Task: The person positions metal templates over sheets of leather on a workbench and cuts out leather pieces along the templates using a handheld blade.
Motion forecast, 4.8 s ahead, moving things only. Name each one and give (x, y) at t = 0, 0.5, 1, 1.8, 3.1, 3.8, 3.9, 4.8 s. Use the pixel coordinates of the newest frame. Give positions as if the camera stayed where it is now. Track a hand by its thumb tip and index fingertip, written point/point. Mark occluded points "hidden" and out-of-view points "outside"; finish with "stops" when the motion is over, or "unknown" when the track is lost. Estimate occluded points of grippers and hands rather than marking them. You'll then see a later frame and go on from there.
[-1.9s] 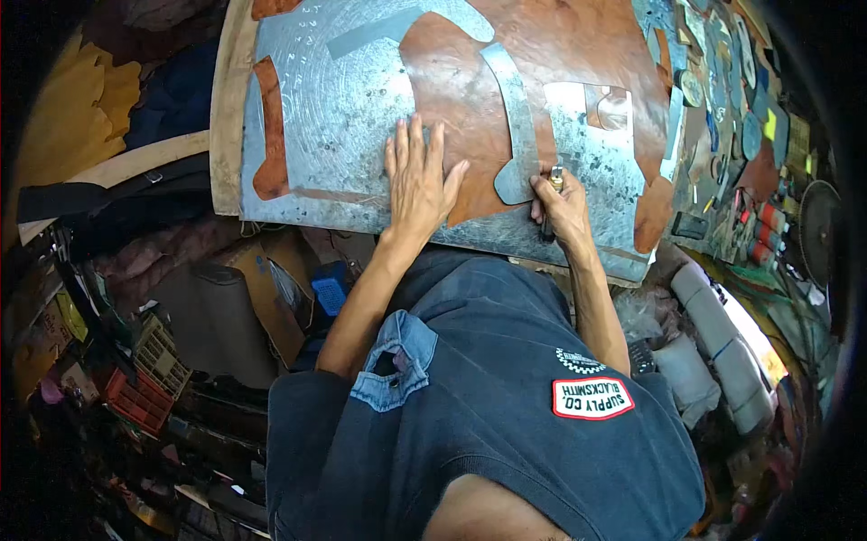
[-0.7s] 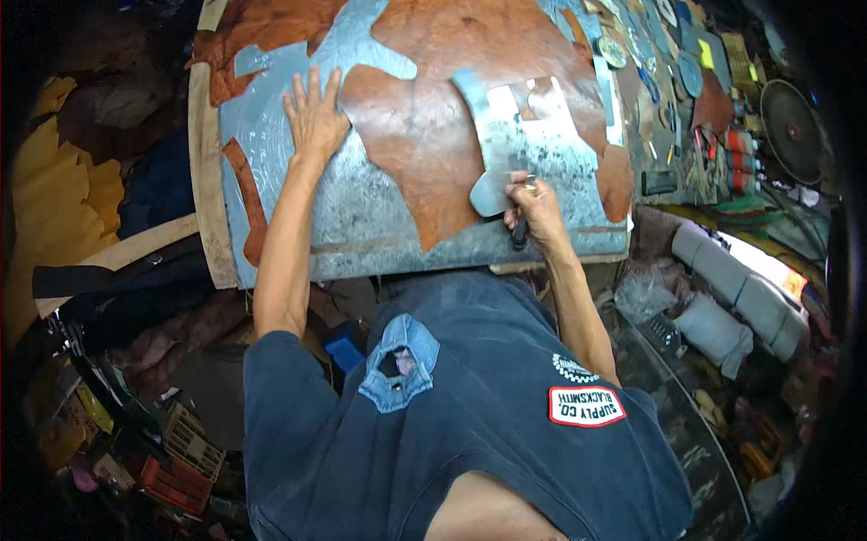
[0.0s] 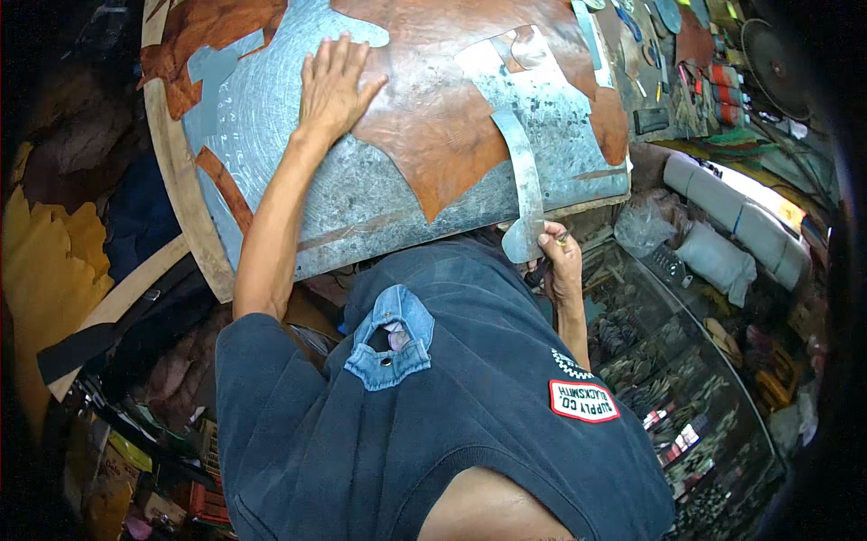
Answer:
long curved metal template: (526, 183) (546, 177) (448, 145) (499, 93) (411, 144) stops
black-handled cutting knife: (553, 253) (562, 257) (507, 230) (558, 190) (486, 164) (491, 184) stops
left hand: (382, 78)/(365, 41) (482, 227)/(482, 181) (479, 190)/(482, 174) (401, 149)/(367, 107) (388, 138)/(352, 85) (381, 134)/(347, 83) (381, 134)/(347, 83) (385, 132)/(355, 85)
right hand: (541, 235)/(537, 225) (567, 233)/(558, 220) (493, 231)/(492, 207) (539, 170)/(538, 152) (471, 164)/(470, 146) (471, 188)/(473, 158) stops

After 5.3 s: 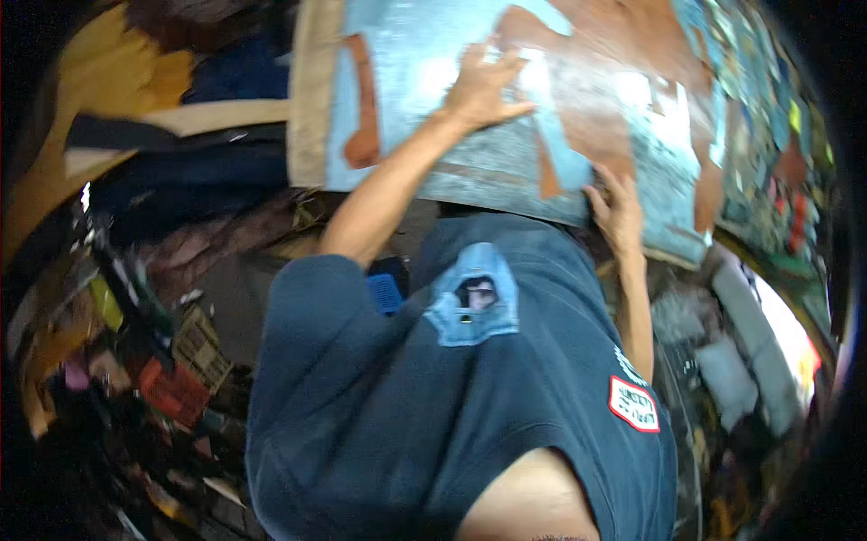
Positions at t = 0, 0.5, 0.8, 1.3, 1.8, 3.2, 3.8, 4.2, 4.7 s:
large brown leather hide: (596, 47) (596, 47) (596, 47) (596, 47) (600, 16) (501, 46) (500, 33) stops
long curved metal template: (550, 128) (545, 125) (542, 122) (543, 116) (678, 94) (635, 168) (631, 176) (631, 172) (647, 164)
black-handled cutting knife: (603, 193) (586, 193) (575, 184) (578, 166) (687, 153) (631, 247) (631, 252) (638, 248) (674, 133)
left hand: (532, 109)/(524, 63) (524, 108)/(516, 64) (520, 110)/(516, 66) (503, 36)/(489, 16) (500, 49)/(497, 39) (377, 85)/(363, 62) (574, 166)/(572, 128) (560, 113)/(554, 72) (542, 169)/(555, 101)
right hand: (588, 189)/(595, 164) (557, 190)/(588, 165) (549, 186)/(584, 170) (553, 171)/(590, 162) (675, 146)/(677, 147) (629, 221)/(631, 216) (628, 228)/(627, 223) (632, 225)/(630, 218) (662, 126)/(676, 123)

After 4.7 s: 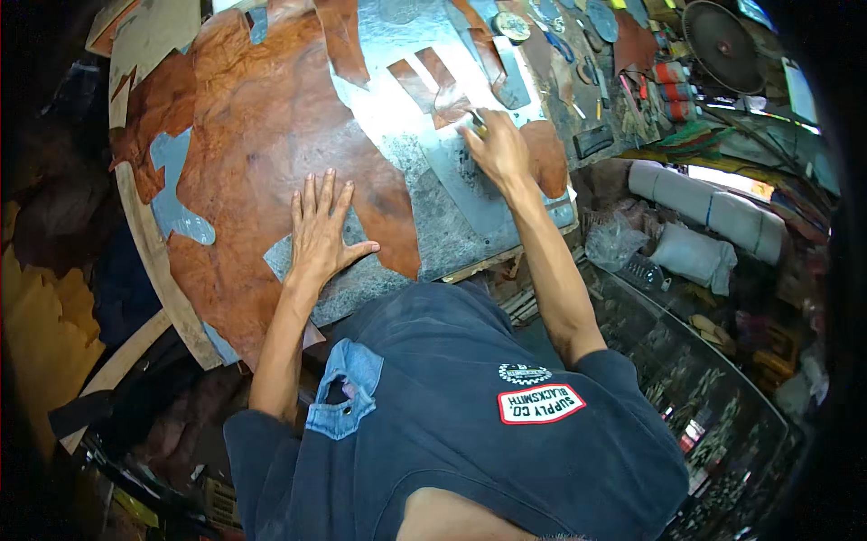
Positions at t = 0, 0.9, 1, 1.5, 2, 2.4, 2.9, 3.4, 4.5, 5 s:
short boot-shaped metal template: (169, 173) (169, 173) (169, 173) (169, 173) (169, 173) (166, 170) (364, 234) (397, 214) (378, 225) (378, 229)
black-handled cutting knife: (480, 126) (513, 82) (516, 87) (527, 87) (522, 93) (536, 114) (434, 285) (451, 242) (427, 249) (428, 251)
right hand: (463, 129)/(477, 114) (490, 88)/(519, 80) (492, 91)/(518, 81) (504, 90)/(525, 81) (510, 94)/(518, 82) (519, 114)/(528, 96) (414, 260)/(401, 263) (437, 234)/(436, 229) (415, 250)/(420, 231) (416, 251)/(420, 233)

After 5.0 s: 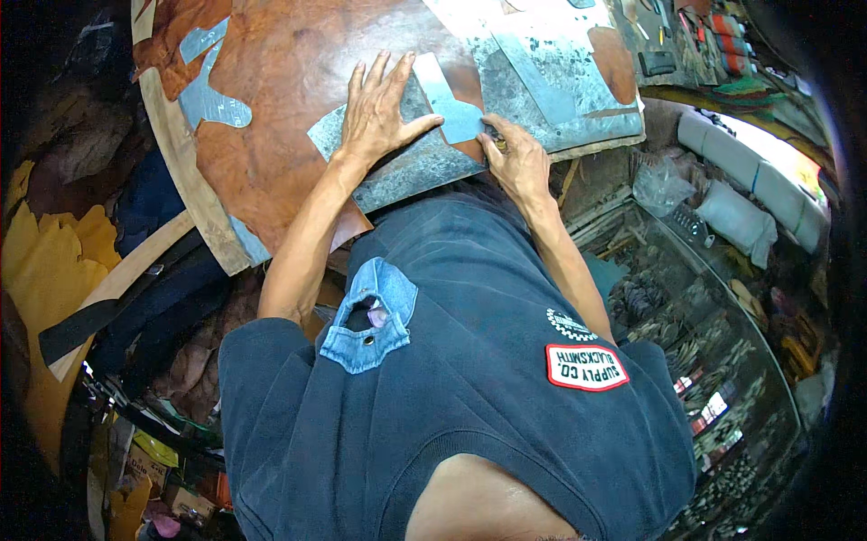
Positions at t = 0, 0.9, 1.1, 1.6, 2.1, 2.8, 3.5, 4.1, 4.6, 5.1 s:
black-handled cutting knife: (496, 139) (504, 143) (468, 128) (439, 77) (435, 76) (433, 85) (455, 133) (470, 155) (474, 159) (474, 143)
left hand: (441, 120)/(412, 53) (440, 110)/(427, 82) (489, 84)/(446, 69) (507, 67)/(463, 55) (483, 79)/(443, 67) (522, 86)/(476, 72) (453, 82)/(454, 72) (455, 84)/(461, 65) (450, 89)/(451, 72) (443, 118)/(429, 70)
right hand: (483, 138)/(488, 119) (499, 149)/(506, 130) (470, 134)/(460, 107) (434, 86)/(431, 65) (430, 82)/(427, 63) (435, 92)/(431, 75) (455, 134)/(453, 116) (471, 165)/(470, 144) (474, 171)/(473, 151) (488, 149)/(472, 137)

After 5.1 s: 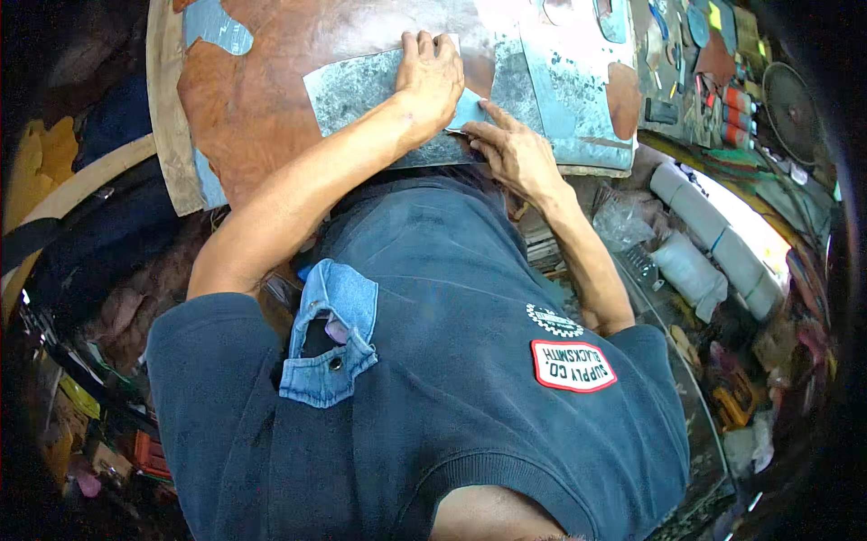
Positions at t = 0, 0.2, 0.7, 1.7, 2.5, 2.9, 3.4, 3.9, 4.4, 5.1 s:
black-handled cutting knife: (467, 135) (470, 135) (492, 131) (489, 114) (481, 81) (459, 39) (451, 38) (465, 38) (470, 44) (469, 97)
right hand: (480, 144)/(468, 128) (487, 140)/(472, 126) (507, 136)/(489, 125) (522, 106)/(489, 105) (517, 84)/(485, 89) (478, 43)/(465, 31) (468, 41)/(454, 30) (483, 38)/(468, 30) (483, 50)/(476, 40) (471, 97)/(476, 86)

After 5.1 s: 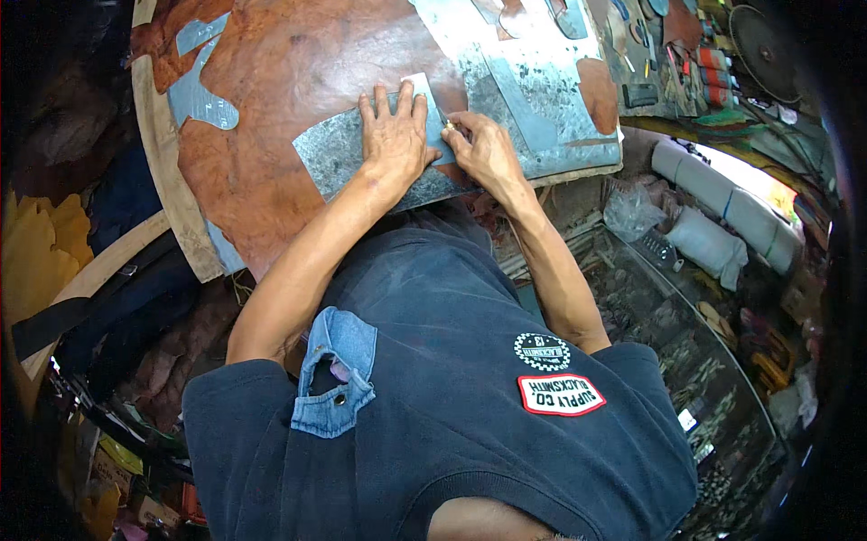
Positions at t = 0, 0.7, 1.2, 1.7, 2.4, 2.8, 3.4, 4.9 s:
short boot-shaped metal template: (432, 124) (432, 124) (432, 124) (432, 124) (432, 124) (434, 123) (429, 118) (502, 7)
black-handled cutting knife: (450, 128) (474, 134) (483, 148) (475, 155) (506, 155) (487, 169) (485, 163) (548, 27)
small boot-shaped brown leather cutout: hidden hidden hidden hidden hidden hidden (438, 126) (494, 14)
left hand: (432, 150)/(419, 93) (433, 151)/(419, 93) (430, 150)/(417, 93) (431, 148)/(417, 92) (441, 165)/(427, 113) (424, 136)/(412, 113) (450, 132)/(413, 102) (476, 133)/(469, 126)
right hand: (451, 129)/(455, 116) (481, 142)/(472, 128) (487, 154)/(483, 140) (479, 162)/(479, 149) (500, 159)/(505, 149) (475, 145)/(477, 132) (471, 139)/(459, 136) (509, 11)/(514, 15)

